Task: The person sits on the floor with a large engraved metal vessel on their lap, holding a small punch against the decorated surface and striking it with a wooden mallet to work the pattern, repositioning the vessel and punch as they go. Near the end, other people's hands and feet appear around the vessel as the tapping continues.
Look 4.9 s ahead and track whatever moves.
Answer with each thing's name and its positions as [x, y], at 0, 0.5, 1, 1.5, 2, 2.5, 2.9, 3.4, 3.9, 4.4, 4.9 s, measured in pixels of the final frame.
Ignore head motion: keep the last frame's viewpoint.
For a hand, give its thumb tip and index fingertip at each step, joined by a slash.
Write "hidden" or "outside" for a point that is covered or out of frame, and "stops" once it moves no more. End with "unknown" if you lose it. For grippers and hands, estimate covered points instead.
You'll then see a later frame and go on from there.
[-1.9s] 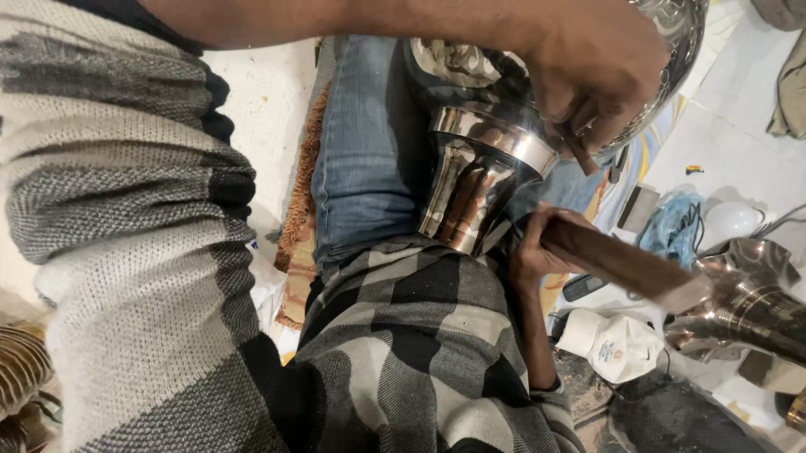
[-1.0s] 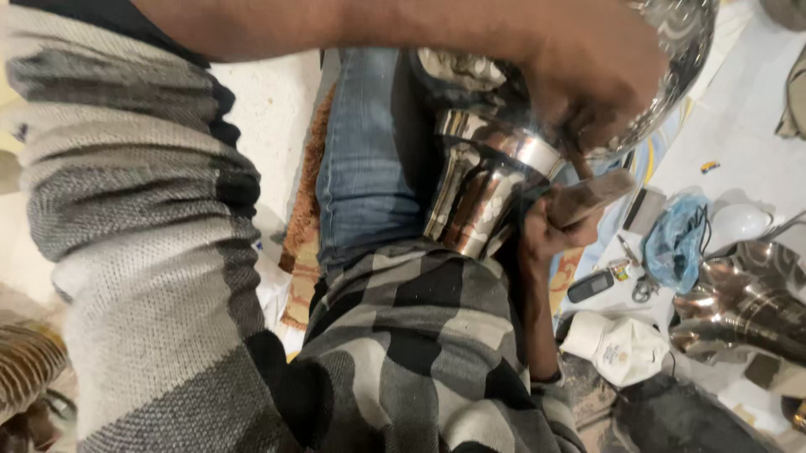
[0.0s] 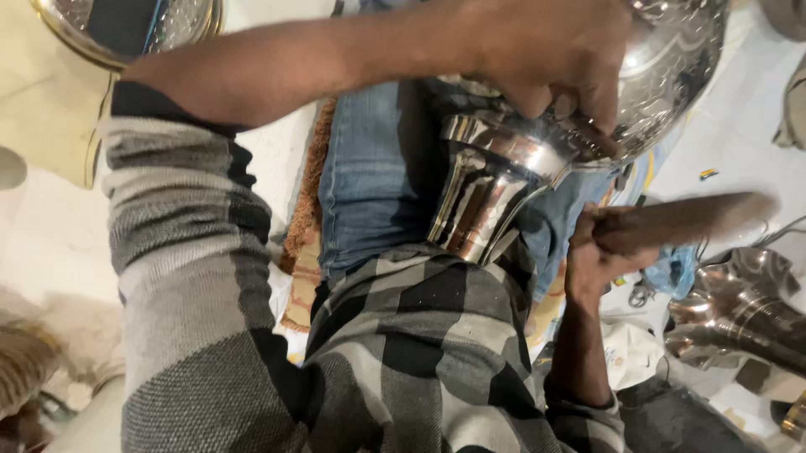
wooden mallet stick: [680, 223] [688, 208] [654, 168] [740, 199] [648, 173] [694, 239] [630, 202] [636, 195] [696, 246] [647, 129] [561, 135]
small metal punch: [600, 138] [601, 128] [587, 113] [577, 116] [562, 119] [541, 131] [564, 75] [608, 127] [610, 139] hidden hidden
left hand: [565, 99]/[593, 131] [561, 93]/[613, 129] [554, 104]/[595, 110] [528, 106]/[579, 104] [516, 98]/[573, 106] [526, 113]/[554, 122] [556, 75]/[573, 78] [567, 88]/[616, 115] [571, 86]/[612, 119] [529, 107]/[561, 94] [524, 138]/[518, 135]
right hand: [596, 204]/[600, 222] [620, 213]/[641, 230] [632, 220]/[654, 222] [652, 219]/[672, 233] [660, 219]/[682, 224] [647, 222]/[668, 217] [590, 223]/[612, 215] [539, 216]/[550, 217] [647, 239]/[668, 245] [723, 226]/[748, 185] [718, 205]/[731, 162]

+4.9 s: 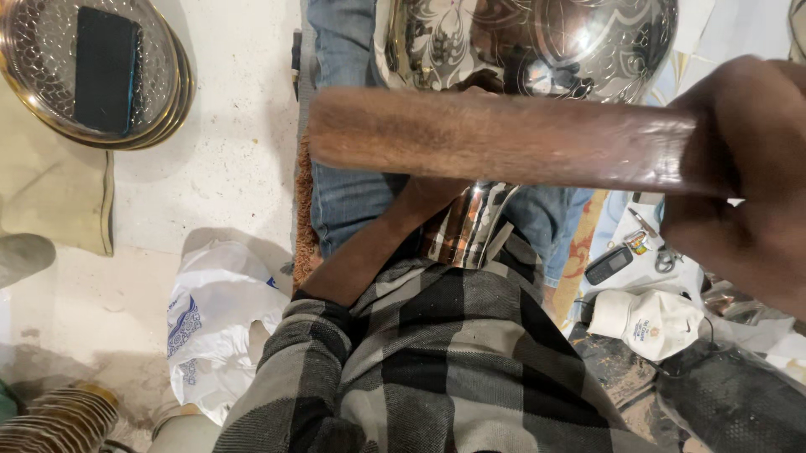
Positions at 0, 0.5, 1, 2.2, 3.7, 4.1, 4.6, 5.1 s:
wooden mallet stick: [516, 138] [528, 93] [445, 115] [645, 53] [602, 183] [658, 229] [660, 235] [604, 150]
small metal punch: hidden hidden hidden [530, 94] [576, 135] [563, 151] [555, 149] hidden
left hand: [489, 142]/[482, 141] [479, 119]/[468, 94] [474, 126]/[476, 130] [490, 78]/[552, 59] [542, 98]/[580, 133] [530, 118]/[563, 144] [535, 112]/[551, 128] [515, 122]/[533, 111]
right hand: [689, 185]/[691, 140] [657, 169]/[668, 113] [622, 96]/[638, 91] [566, 162]/[590, 146] [530, 202]/[547, 201] [552, 205]/[565, 209] [595, 196]/[603, 203] [640, 206]/[656, 179]

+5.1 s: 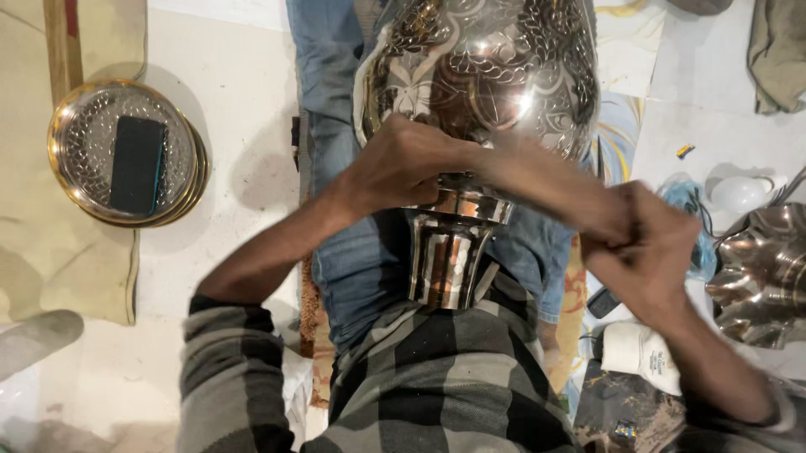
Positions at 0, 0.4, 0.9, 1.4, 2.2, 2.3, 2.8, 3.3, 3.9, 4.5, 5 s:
wooden mallet stick: [557, 191] [501, 157] [418, 156] [533, 171] [575, 249] [546, 227] [581, 187] [555, 180] [497, 148] [418, 153] [505, 188]
small metal punch: hidden hidden hidden hidden [495, 205] [487, 206] [474, 151] hidden hidden hidden hidden
left hand: [470, 177]/[485, 166] [432, 173]/[438, 165] [427, 187]/[427, 190] [449, 185]/[458, 165] [471, 182]/[494, 200] [467, 173]/[493, 195] [458, 144]/[489, 137] [446, 143]/[490, 154] [417, 167]/[436, 149] [426, 178]/[431, 174] [457, 162]/[467, 168]
right hand: [596, 237]/[605, 212] [625, 190]/[634, 174] [565, 177]/[593, 157] [604, 215]/[610, 167] [546, 253]/[571, 234] [538, 250]/[558, 236] [523, 232]/[540, 225] [590, 224]/[599, 198] [608, 199]/[621, 171] [541, 164]/[559, 150] [581, 215]/[581, 193]

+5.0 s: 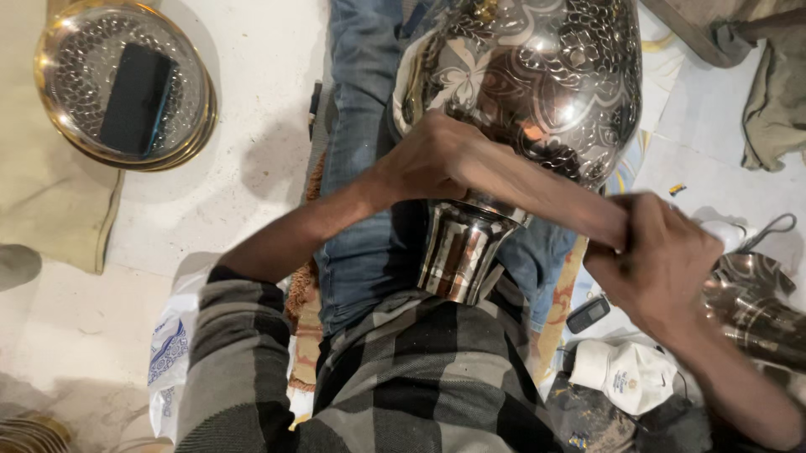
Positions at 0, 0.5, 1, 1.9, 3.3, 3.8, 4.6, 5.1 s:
wooden mallet stick: [539, 191] [562, 227] [647, 202] [571, 156] [553, 187] [555, 154] [547, 185] [504, 154]
small metal punch: hidden [491, 187] [514, 166] hidden hidden [454, 133] hidden hidden
left hand: [499, 157]/[507, 165] [503, 181]/[520, 185] [484, 183]/[520, 157] [458, 173]/[463, 154] [485, 186]/[492, 159] [450, 138]/[451, 126] [488, 186]/[496, 158] [460, 166]/[464, 173]
right hand: [610, 229]/[615, 208] [590, 268]/[605, 250] [583, 237]/[604, 244] [634, 220]/[654, 184] [607, 218]/[620, 196] [586, 218]/[605, 202] [638, 228]/[652, 206] [630, 191]/[642, 174]

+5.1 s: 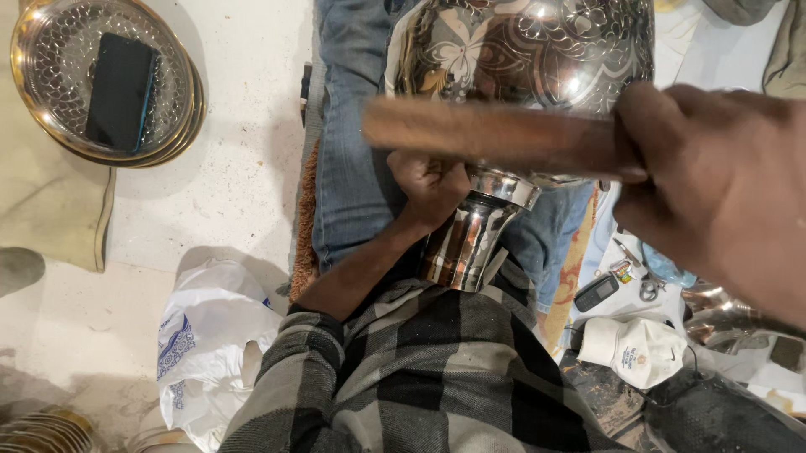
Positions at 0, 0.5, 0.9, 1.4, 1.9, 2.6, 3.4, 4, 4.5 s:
wooden mallet stick: [504, 136] [443, 132] [513, 133] [580, 203] [650, 229] [620, 160] [591, 160] [728, 245] [625, 201]
small metal punch: hidden hidden hidden hidden [558, 180] [515, 148] [534, 168] [547, 180] [560, 183]
left hand: [457, 148]/[462, 156] [469, 165]/[469, 155] [487, 173]/[484, 138] [496, 139]/[515, 158] [536, 139]/[563, 167] [499, 168]/[527, 129] [492, 160]/[503, 140] [532, 154]/[550, 172] [533, 145]/[564, 176]
right hand: [641, 172]/[654, 152] [607, 169]/[635, 151] [634, 177]/[652, 164] [608, 241]/[628, 216] [580, 225]/[595, 227] [596, 219]/[619, 220] [641, 214]/[658, 188] [626, 227]/[647, 216] [568, 231]/[585, 230]

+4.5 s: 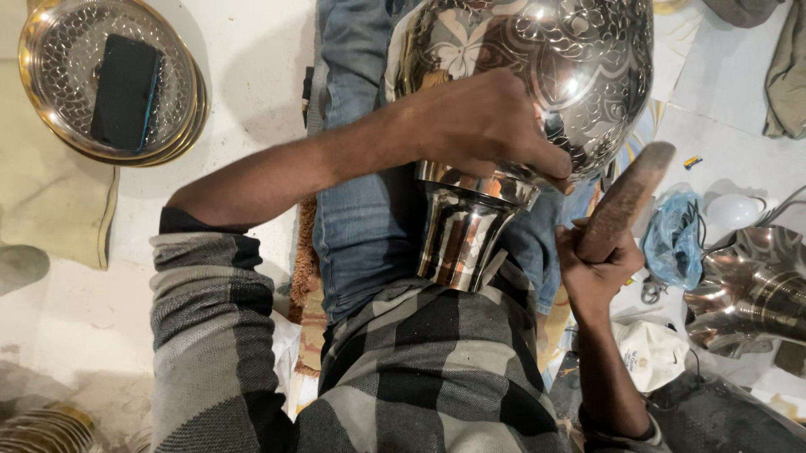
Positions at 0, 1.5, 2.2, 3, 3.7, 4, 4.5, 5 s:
wooden mallet stick: [623, 201] [578, 221] [588, 98] [481, 120] [625, 115] [665, 247] [642, 176] [543, 132]
small metal punch: [557, 182] [300, 119] [503, 129] [549, 136] [589, 142] [589, 179] [585, 153] hidden
left hand: [530, 145]/[561, 176] [320, 124]/[306, 110] [505, 149]/[503, 120] [498, 156]/[496, 157] [544, 121]/[590, 125] [564, 137]/[595, 168] [548, 120]/[587, 148] [508, 160]/[503, 158]
right hand: [567, 232]/[584, 231] [503, 260]/[517, 250] [579, 206]/[603, 188] [662, 167]/[682, 141] [596, 217]/[616, 204] [566, 243]/[581, 244] [646, 252]/[662, 239] [692, 212]/[706, 164]

